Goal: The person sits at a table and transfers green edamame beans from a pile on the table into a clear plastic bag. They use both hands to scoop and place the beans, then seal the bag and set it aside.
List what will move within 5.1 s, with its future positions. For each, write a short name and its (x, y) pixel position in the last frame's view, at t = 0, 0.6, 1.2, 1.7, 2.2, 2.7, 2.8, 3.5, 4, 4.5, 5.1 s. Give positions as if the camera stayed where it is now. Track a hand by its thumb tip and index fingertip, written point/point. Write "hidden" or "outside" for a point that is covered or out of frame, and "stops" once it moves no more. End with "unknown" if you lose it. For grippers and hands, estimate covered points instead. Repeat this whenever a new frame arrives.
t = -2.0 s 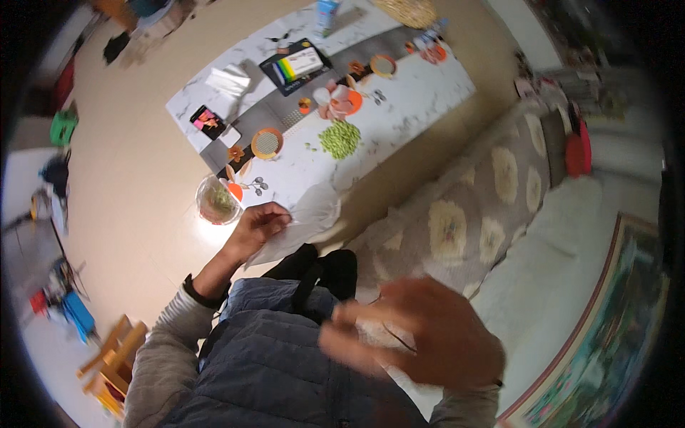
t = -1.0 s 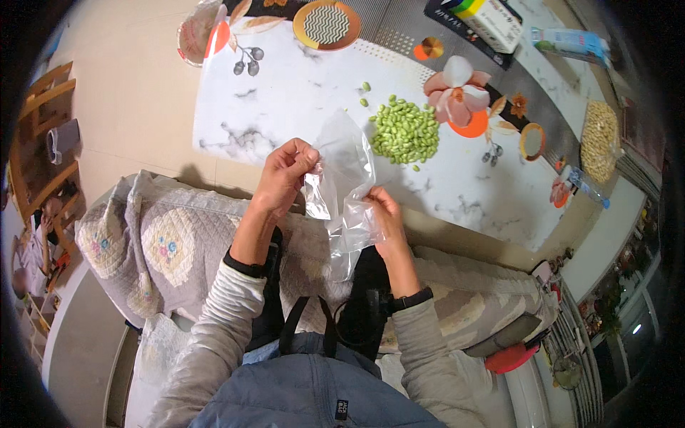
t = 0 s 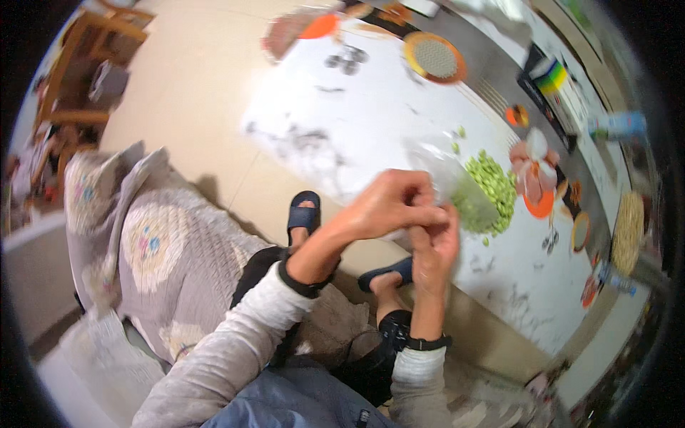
clear plastic bag: (444, 187) (369, 419) outside (321, 416) outside (338, 427) outside outside (385, 397) (352, 408) (420, 220)
left hand: (440, 217)/(417, 209) outside outside outside/(299, 417) outside outside outside outside/(359, 425) (328, 396)/(338, 392) (337, 409)/(339, 398) (407, 155)/(401, 142)
right hand: (413, 225)/(434, 195) (470, 228)/(442, 210) (435, 315)/(415, 290) (479, 367)/(466, 364) outside/(377, 425) outside/(386, 425) outside outside (438, 396)/(437, 392) (373, 420)/(390, 406) (428, 268)/(442, 254)

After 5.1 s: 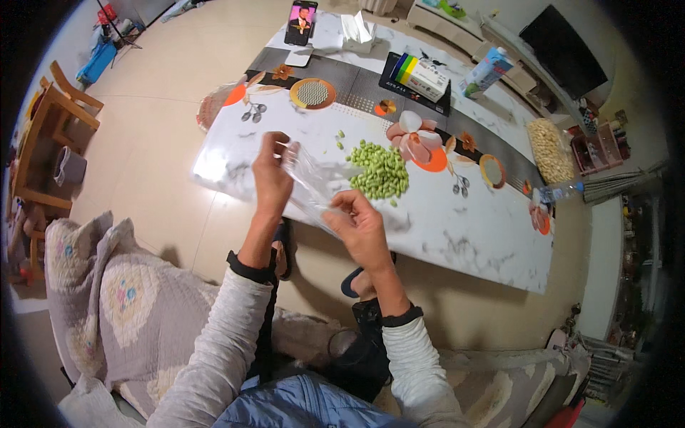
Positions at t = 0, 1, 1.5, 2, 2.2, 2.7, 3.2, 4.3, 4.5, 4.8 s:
clear plastic bag: (315, 184) (340, 156) (317, 164) (315, 144) (317, 144) (319, 145) (317, 143) (310, 150) (317, 157) (317, 158)
left hand: (295, 150)/(288, 142) (322, 136)/(320, 126) (296, 153)/(298, 138) (302, 145)/(296, 133) (303, 144)/(295, 135) (306, 146)/(299, 135) (304, 147)/(298, 135) (290, 156)/(298, 132) (295, 158)/(304, 133) (296, 158)/(304, 131)
right hand: (333, 213)/(337, 197) (364, 157)/(370, 146) (348, 154)/(351, 137) (495, 254)/(427, 300) (502, 245)/(434, 293) (500, 257)/(435, 300) (513, 250)/(451, 291) (313, 167)/(307, 160) (351, 139)/(349, 127) (348, 152)/(341, 139)

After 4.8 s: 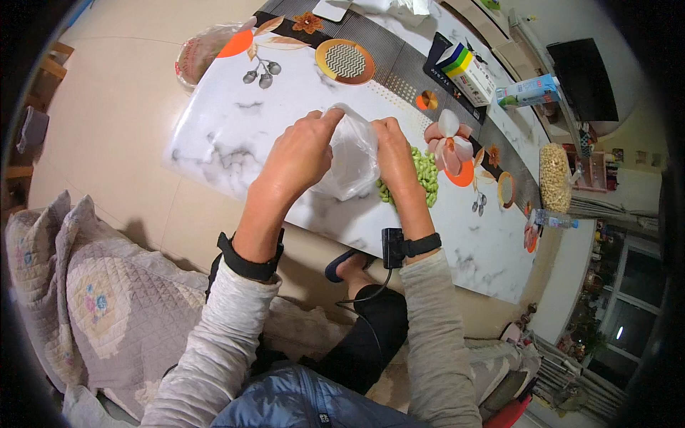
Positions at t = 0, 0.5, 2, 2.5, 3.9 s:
clear plastic bag: (348, 156) (340, 165) (339, 164) (323, 166) (336, 160)
pile of green edamame beans: (417, 177) (417, 177) (404, 174) (409, 178) (400, 179)
left hand: (320, 151)/(336, 115) (313, 153)/(335, 121) (317, 163)/(335, 122) (310, 167)/(329, 124) (313, 151)/(331, 119)
right hand: (374, 144)/(370, 126) (367, 160)/(365, 149) (434, 137)/(424, 146) (356, 126)/(334, 132) (388, 150)/(397, 139)

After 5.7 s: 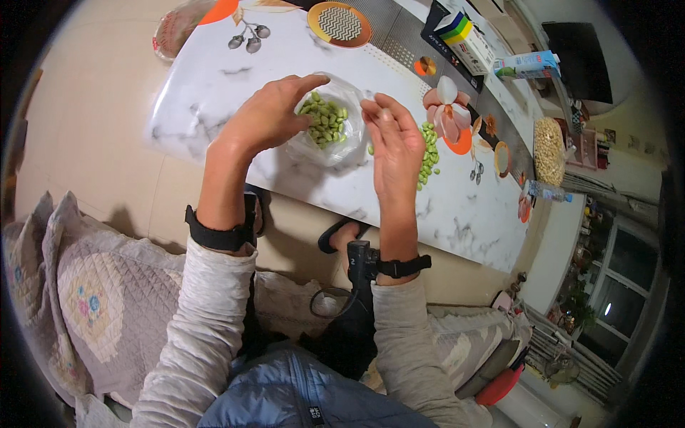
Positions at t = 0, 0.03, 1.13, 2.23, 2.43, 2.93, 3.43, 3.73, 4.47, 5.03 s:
pile of green edamame beans: (426, 153) (426, 153) (426, 153) (426, 153) (426, 153) (423, 156) (408, 169) (406, 166) (407, 156) (407, 156)
left hand: (304, 115)/(322, 73) (307, 112)/(325, 72) (374, 128)/(373, 125) (394, 155)/(404, 148) (402, 145)/(402, 116) (419, 135)/(413, 113) (417, 145)/(419, 130) (404, 149)/(412, 131) (305, 117)/(303, 92) (293, 139)/(288, 92)
right hand: (387, 109)/(375, 98) (397, 114)/(386, 102) (319, 252)/(317, 255) (291, 238)/(286, 241) (308, 220)/(299, 226) (462, 164)/(454, 155) (428, 134)/(419, 121) (413, 142)/(417, 128) (440, 121)/(440, 123) (379, 75)/(356, 83)

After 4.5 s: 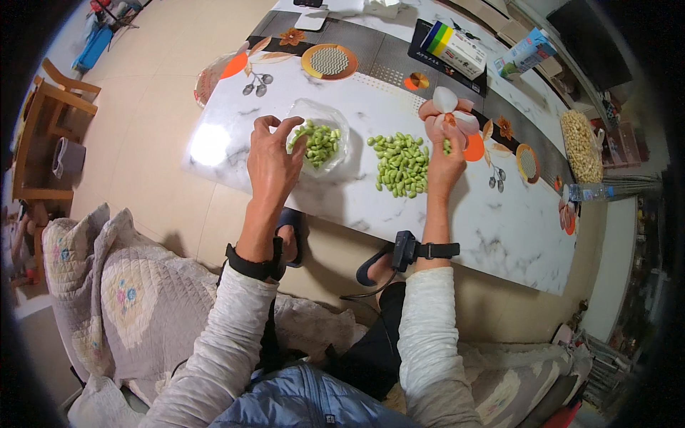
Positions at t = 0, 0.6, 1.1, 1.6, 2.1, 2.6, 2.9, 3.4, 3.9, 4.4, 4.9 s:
clear plastic bag: (319, 140) (309, 141) (304, 141) (317, 141) (315, 140) (314, 140) (313, 140) (304, 138) (308, 141) stops
left hand: (302, 140)/(298, 121) (297, 161)/(290, 123) (296, 160)/(288, 117) (296, 157)/(292, 115) (293, 156)/(291, 114) (293, 155)/(290, 110) (294, 158)/(291, 114) (293, 157)/(286, 111) (294, 158)/(288, 110) (292, 154)/(288, 107) (290, 147)/(281, 104)
right hand: (437, 128)/(441, 132) (357, 95)/(342, 106) (315, 113)/(302, 114) (452, 123)/(442, 115) (386, 157)/(405, 138) (417, 135)/(426, 138) (471, 132)/(460, 135) (330, 96)/(319, 108) (325, 100)/(308, 112) (379, 141)/(384, 139) (375, 165)/(391, 137)

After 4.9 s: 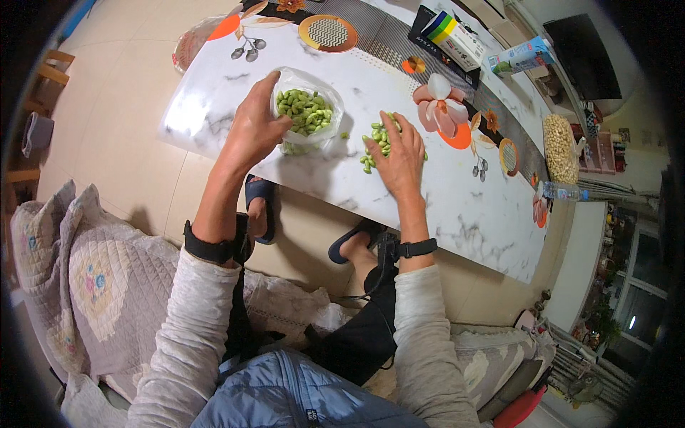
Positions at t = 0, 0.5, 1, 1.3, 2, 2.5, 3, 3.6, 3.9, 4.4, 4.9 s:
pile of green edamame beans: (385, 143) (385, 137) (389, 136) (392, 144) (392, 144) (390, 141) (390, 142) (392, 145) (396, 147) (392, 148) (396, 156)
left hand: (280, 118)/(275, 70) (280, 121)/(278, 72) (283, 127)/(285, 78) (289, 126)/(281, 79) (283, 124)/(281, 73) (284, 122)/(281, 72) (285, 123)/(283, 74) (299, 88)/(298, 55) (398, 129)/(396, 102) (389, 162)/(397, 131) (371, 168)/(380, 127)
right hand: (365, 143)/(384, 116) (387, 124)/(395, 124) (433, 91)/(420, 98) (323, 68)/(310, 82) (348, 131)/(348, 123) (369, 177)/(372, 164) (381, 170)/(389, 157) (420, 157)/(420, 150) (408, 139)/(417, 126) (391, 150)/(397, 135) (398, 183)/(424, 153)

